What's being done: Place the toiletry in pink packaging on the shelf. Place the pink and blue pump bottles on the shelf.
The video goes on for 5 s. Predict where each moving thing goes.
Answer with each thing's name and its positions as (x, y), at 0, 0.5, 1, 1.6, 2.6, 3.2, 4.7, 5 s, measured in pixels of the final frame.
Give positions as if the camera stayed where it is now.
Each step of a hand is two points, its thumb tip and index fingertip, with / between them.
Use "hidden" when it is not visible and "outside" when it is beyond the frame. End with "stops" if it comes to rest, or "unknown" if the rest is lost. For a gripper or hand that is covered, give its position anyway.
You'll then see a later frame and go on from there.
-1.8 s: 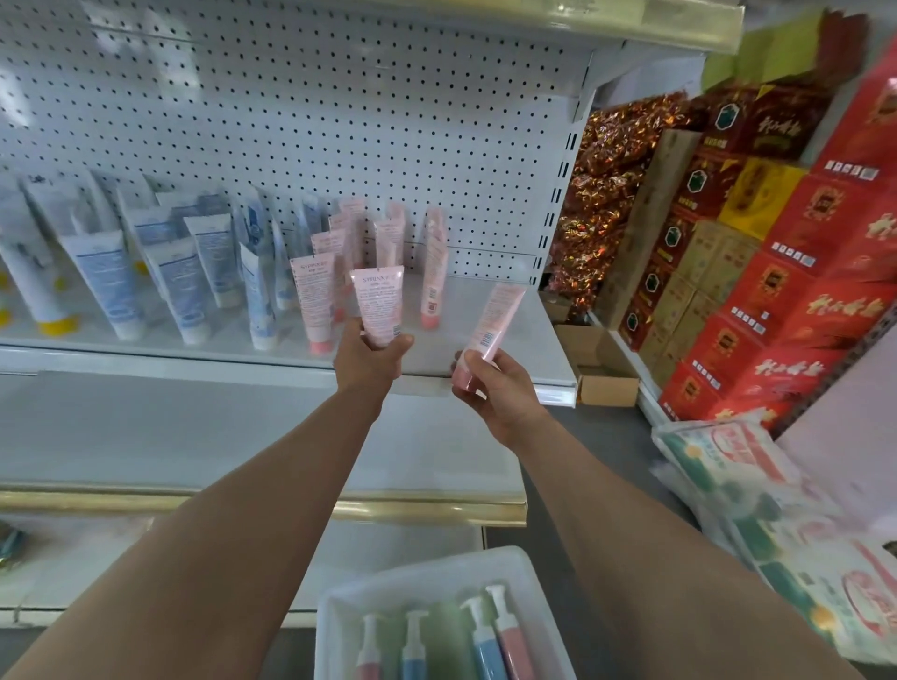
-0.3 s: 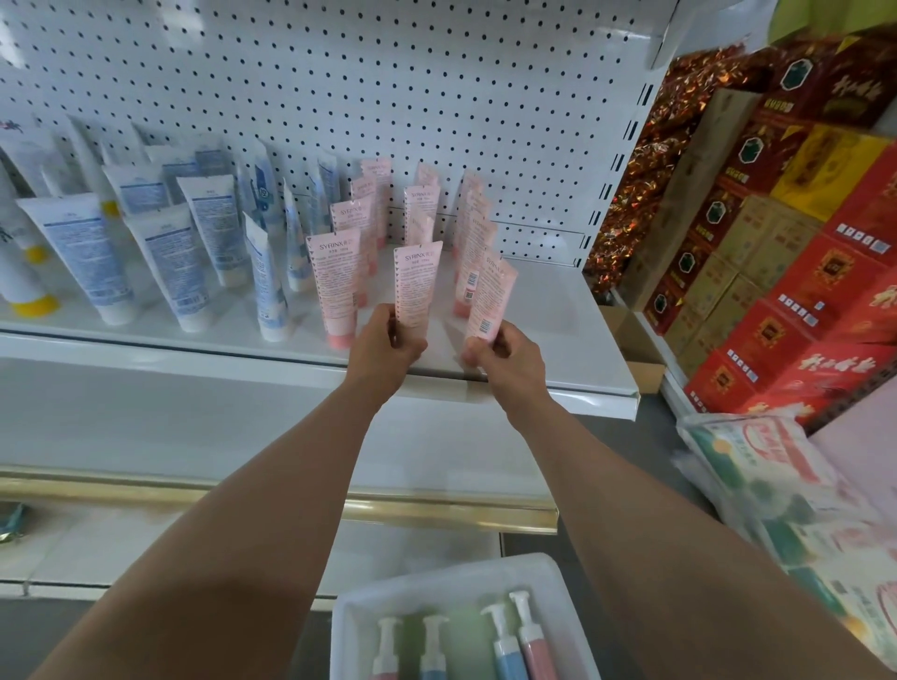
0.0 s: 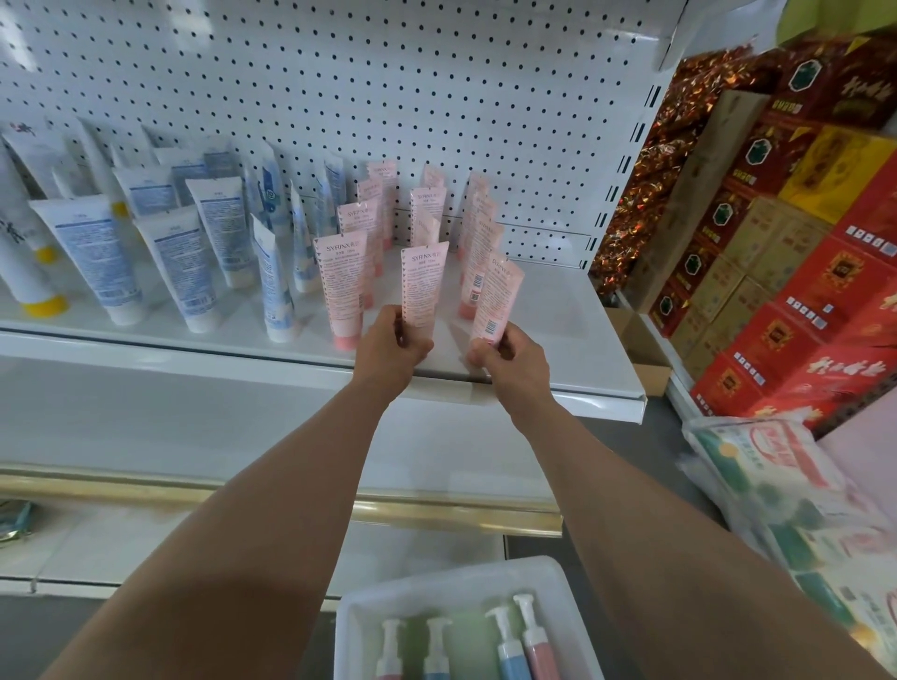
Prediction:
pink pump bottle: (390, 663) (390, 663) (390, 663) (390, 663) (382, 676) outside (510, 497) (544, 400)
pink pump bottle: (535, 641) (535, 641) (535, 641) (535, 641) (535, 642) (515, 649) (596, 523) (632, 426)
left hand: (428, 345)/(411, 322) (428, 344)/(411, 321) (447, 351)/(401, 317) (461, 561)/(434, 553) outside outside (524, 573)/(514, 543) (562, 476)/(541, 441)
right hand: (480, 345)/(483, 327) (474, 346)/(479, 332) (481, 345)/(514, 331) (509, 545)/(512, 549) (516, 649)/(535, 660) (520, 676)/(531, 662) (565, 596)/(578, 583) (593, 514)/(624, 488)

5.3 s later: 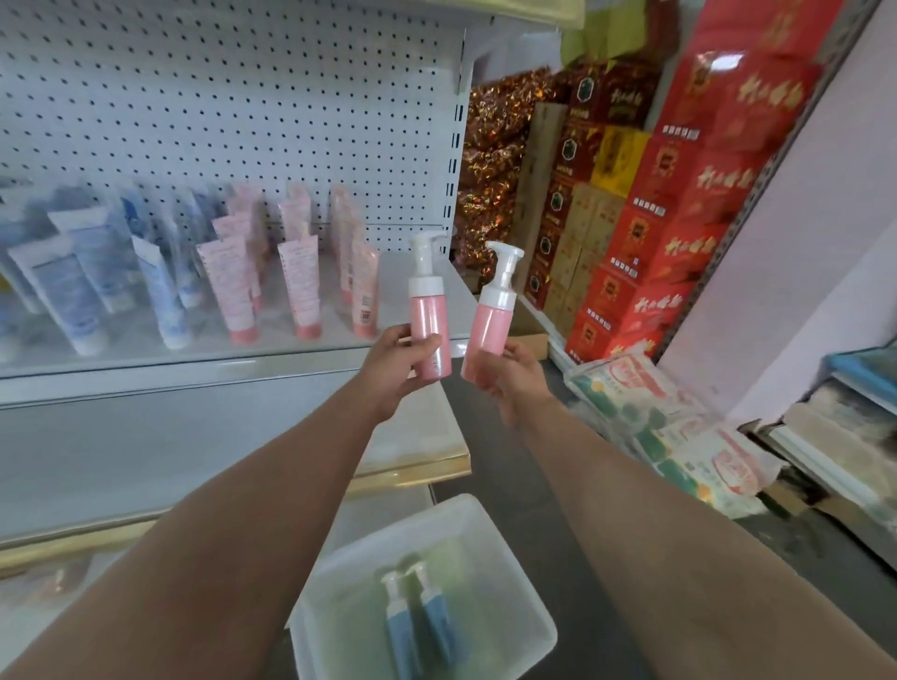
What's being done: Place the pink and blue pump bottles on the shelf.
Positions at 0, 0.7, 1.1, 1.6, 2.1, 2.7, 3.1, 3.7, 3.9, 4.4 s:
pink pump bottle: (429, 308) (462, 248) (451, 264) (423, 246) (398, 225) (391, 214) stops
pink pump bottle: (492, 314) (505, 246) (488, 258) (461, 245) (436, 224) (428, 214) stops
left hand: (438, 340)/(422, 330) (477, 282)/(461, 286) (463, 300)/(436, 291) (428, 283)/(409, 265) (404, 262)/(387, 251) (395, 248)/(380, 239) stops
right hand: (469, 363)/(489, 344) (486, 286)/(490, 276) (470, 299)/(478, 282) (445, 285)/(460, 268) (423, 261)/(437, 250) (416, 250)/(430, 242) stops

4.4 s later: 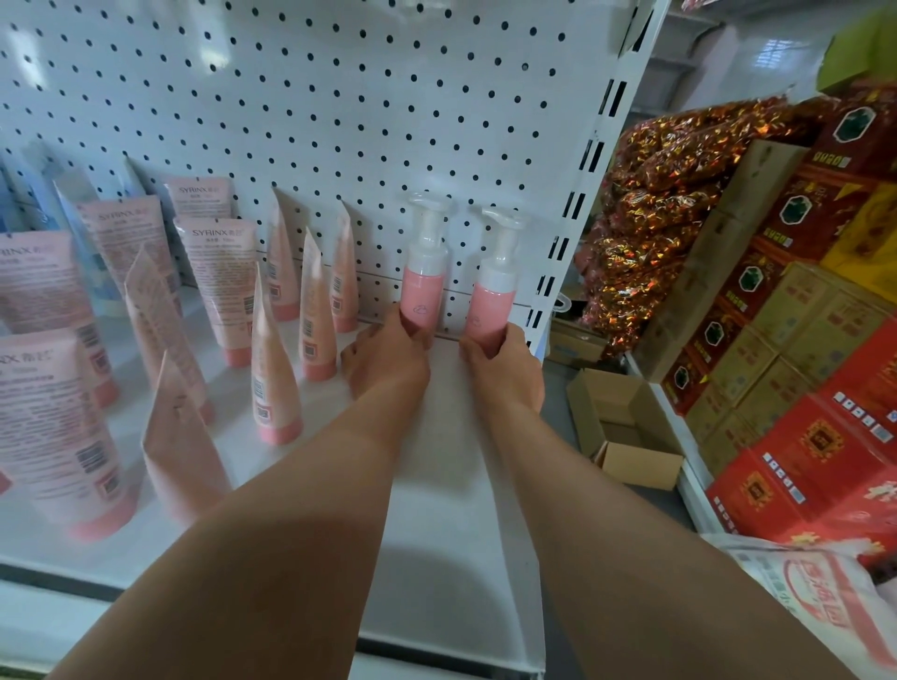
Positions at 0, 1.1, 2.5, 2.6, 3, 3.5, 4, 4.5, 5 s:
left hand: (421, 332)/(407, 321) (459, 354)/(420, 347) outside outside outside outside outside outside outside
right hand: (468, 337)/(495, 335) (514, 363)/(517, 358) outside outside outside outside outside outside outside

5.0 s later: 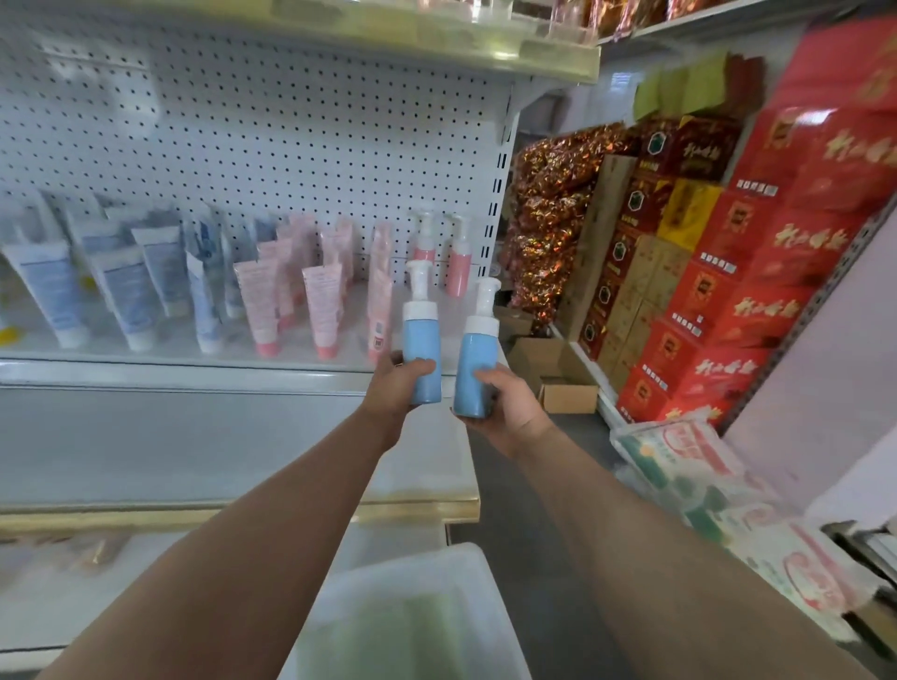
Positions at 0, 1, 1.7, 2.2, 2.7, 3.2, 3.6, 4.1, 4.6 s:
blue pump bottle: (421, 334) (444, 246) (443, 232) (441, 230) (455, 233) (455, 233) (440, 236) (433, 239) (430, 244)
blue pump bottle: (476, 351) (466, 269) stops
left hand: (435, 367)/(421, 356) (440, 299)/(416, 287) (436, 287)/(412, 281) (435, 288)/(411, 284) (451, 291)/(408, 284) (446, 204)/(425, 195) (442, 221)/(442, 212) (436, 224)/(433, 216) (437, 227)/(425, 218)
right hand: (471, 376)/(467, 365) (450, 298)/(469, 287) (445, 289)/(467, 284) (444, 287)/(467, 284) (460, 281)/(474, 280) (474, 217)/(490, 220) (457, 214)/(469, 218) (457, 220)/(471, 222) (465, 220)/(478, 217)

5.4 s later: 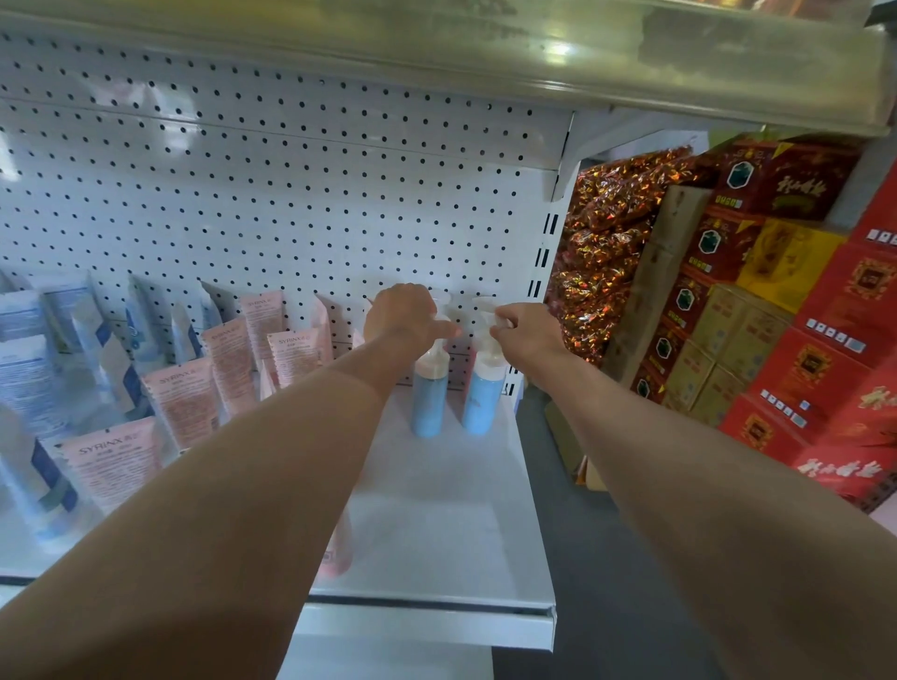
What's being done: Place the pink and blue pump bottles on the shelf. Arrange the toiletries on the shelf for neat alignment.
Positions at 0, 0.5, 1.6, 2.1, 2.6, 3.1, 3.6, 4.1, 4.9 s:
blue pump bottle: (429, 383) (430, 384) (430, 383) (431, 382) (431, 382) (424, 400) stops
blue pump bottle: (485, 381) (487, 388) (483, 387) (484, 387) (482, 387) (484, 339) stops
left hand: (455, 325)/(428, 312) (456, 321)/(429, 309) (449, 329)/(428, 313) (450, 328)/(429, 312) (448, 324)/(429, 307) (438, 297)/(410, 292) (327, 305)/(320, 318) (108, 314)/(139, 330) (62, 279)/(96, 297)
right hand: (496, 326)/(499, 308) (501, 334)/(497, 317) (487, 330)/(500, 314) (485, 331)/(500, 315) (485, 330)/(500, 315) (484, 309)/(511, 301) (399, 311)/(417, 324) (252, 322)/(300, 334) (162, 295)/(249, 309)

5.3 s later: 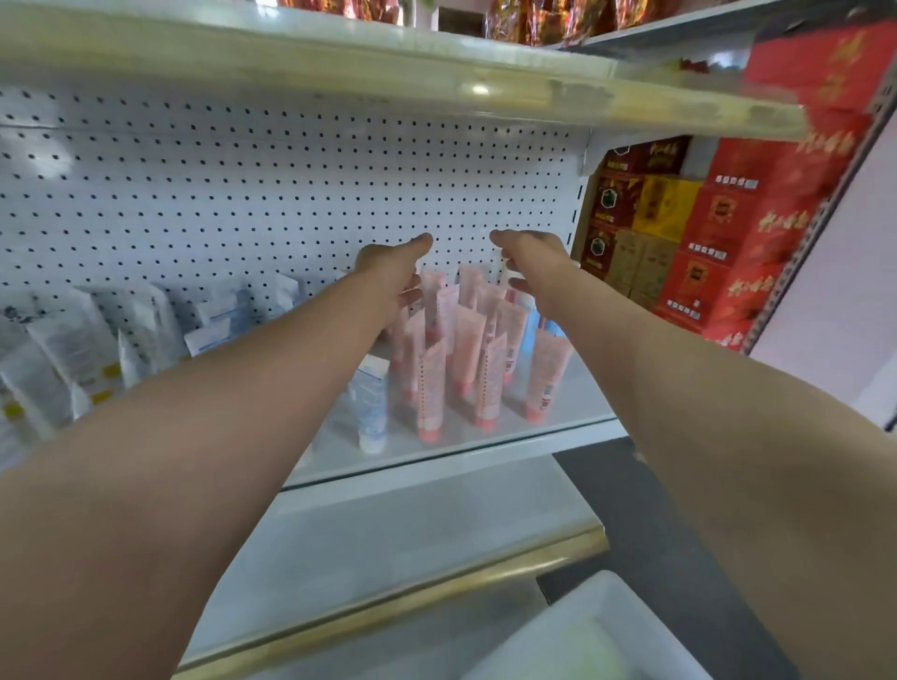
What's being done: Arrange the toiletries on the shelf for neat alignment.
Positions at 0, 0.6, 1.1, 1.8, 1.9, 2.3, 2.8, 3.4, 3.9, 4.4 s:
left hand: (430, 236)/(412, 255) (445, 218)/(448, 248) (450, 231)/(441, 263) (447, 228)/(444, 274) (447, 234)/(446, 274) (443, 276)/(431, 278) (431, 278)/(434, 274) (435, 275)/(433, 274) (457, 260)/(446, 261) (470, 268)/(460, 286)
right hand: (490, 236)/(500, 244) (475, 230)/(474, 248) (464, 239)/(462, 263) (463, 243)/(468, 268) (463, 246)/(467, 267) (473, 272)/(464, 270) (465, 275)/(462, 272) (464, 275)/(462, 274) (463, 253)/(471, 259) (477, 265)/(481, 286)

